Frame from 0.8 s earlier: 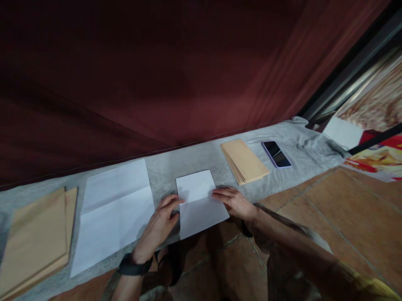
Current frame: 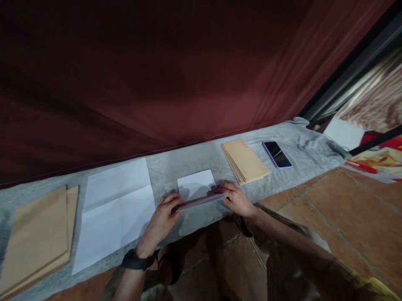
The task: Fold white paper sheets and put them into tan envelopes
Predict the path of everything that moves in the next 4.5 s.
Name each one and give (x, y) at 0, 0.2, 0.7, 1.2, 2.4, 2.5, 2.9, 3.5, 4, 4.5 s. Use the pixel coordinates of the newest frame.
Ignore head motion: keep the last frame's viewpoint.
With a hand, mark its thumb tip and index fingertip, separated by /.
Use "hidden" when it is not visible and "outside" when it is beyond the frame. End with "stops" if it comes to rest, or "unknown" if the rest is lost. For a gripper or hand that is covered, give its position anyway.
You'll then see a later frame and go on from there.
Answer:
left hand: (181, 209)/(186, 205) (183, 204)/(184, 204) (183, 200)/(185, 203) stops
right hand: (218, 196)/(213, 194) (216, 195)/(214, 193) (217, 191)/(217, 192) (217, 191)/(217, 193) (218, 191)/(219, 193) (218, 192)/(219, 192) (218, 192)/(218, 191) (218, 192)/(218, 191) (219, 193)/(214, 182) (207, 205)/(201, 194)

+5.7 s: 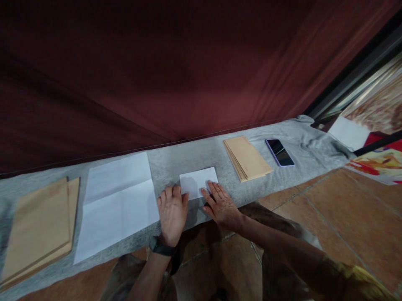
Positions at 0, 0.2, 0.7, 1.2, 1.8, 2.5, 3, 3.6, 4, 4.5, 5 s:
left hand: (186, 194)/(182, 192) (210, 205)/(207, 189) (218, 217)/(205, 194) (213, 219)/(196, 198) (209, 216)/(190, 197) (205, 215)/(209, 197) (204, 215)/(207, 196) (206, 215)/(206, 195) (204, 215)/(200, 196) (207, 216)/(194, 197) (207, 216)/(191, 197)
right hand: (204, 208)/(202, 191) (207, 208)/(202, 191) (208, 207)/(205, 190) (208, 207)/(209, 188) (210, 208)/(214, 187) (198, 217)/(196, 195) (200, 216)/(200, 193) (204, 218)/(205, 193) (205, 217)/(208, 192) (207, 216)/(212, 192) (209, 213)/(215, 190)

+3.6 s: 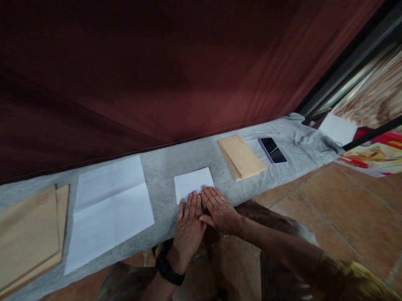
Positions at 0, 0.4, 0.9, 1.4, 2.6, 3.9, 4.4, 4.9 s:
left hand: (202, 216)/(202, 196) (200, 216)/(195, 197) (202, 217)/(189, 198) (203, 218)/(186, 199) (203, 216)/(196, 198) (201, 216)/(192, 199) (191, 211)/(185, 200) (186, 201)/(184, 198)
right hand: (200, 219)/(201, 194) (201, 219)/(203, 193) (203, 218)/(207, 193) (205, 215)/(210, 191) (210, 204)/(209, 190) (205, 211)/(204, 195) (209, 205)/(207, 194) (212, 184)/(207, 182)

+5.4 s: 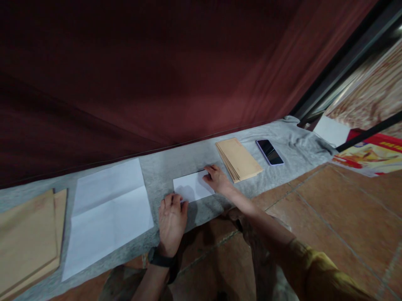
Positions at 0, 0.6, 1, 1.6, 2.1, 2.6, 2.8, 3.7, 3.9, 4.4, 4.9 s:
folded white paper sheet: (193, 187) (196, 191) (197, 192) (191, 178) (190, 181) stops
left hand: (184, 202)/(183, 201) (183, 202)/(183, 202) (182, 197)/(178, 190) (186, 193)/(181, 187) (189, 198)/(180, 190) (186, 200)/(180, 190) (183, 201)/(179, 192) (202, 207)/(188, 190) stops
right hand: (205, 178)/(203, 170) (208, 181)/(207, 179) (207, 181)/(209, 181) (206, 180)/(210, 180) (206, 183)/(205, 179) (190, 216)/(186, 198) (190, 218)/(187, 198) (199, 212)/(191, 195) (200, 211)/(195, 193) (203, 211)/(202, 190) (205, 206)/(204, 187)

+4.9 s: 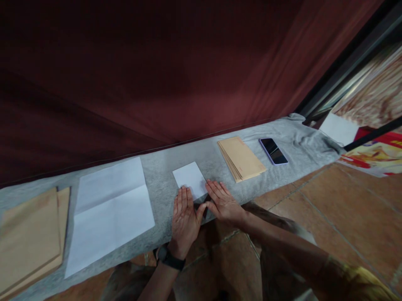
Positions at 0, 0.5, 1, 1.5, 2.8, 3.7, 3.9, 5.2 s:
folded white paper sheet: (192, 182) (191, 182) (191, 181) (191, 183) (190, 179) (191, 182) (191, 183) (200, 167)
left hand: (204, 207)/(190, 189) (203, 204)/(191, 186) (200, 191)/(187, 179) (192, 183)/(179, 173) (199, 203)/(201, 186) (189, 201)/(182, 187) (187, 197)/(179, 185) (182, 184)/(181, 181)
right hand: (206, 205)/(205, 187) (199, 213)/(194, 196) (196, 214)/(192, 196) (196, 211)/(196, 192) (199, 210)/(194, 192) (208, 208)/(206, 189) (209, 206)/(206, 188) (210, 176)/(204, 174)

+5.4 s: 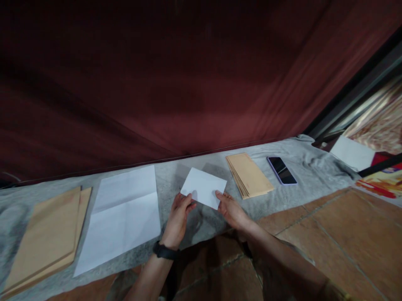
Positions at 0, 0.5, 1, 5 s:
folded white paper sheet: (203, 187) (201, 207) (197, 206) (201, 206)
left hand: (191, 195)/(187, 193) (188, 195)/(186, 194) (184, 198)/(182, 198) unknown
right hand: (216, 192)/(210, 192) (214, 201)/(211, 201) (218, 188)/(212, 193) (206, 203)/(204, 201)

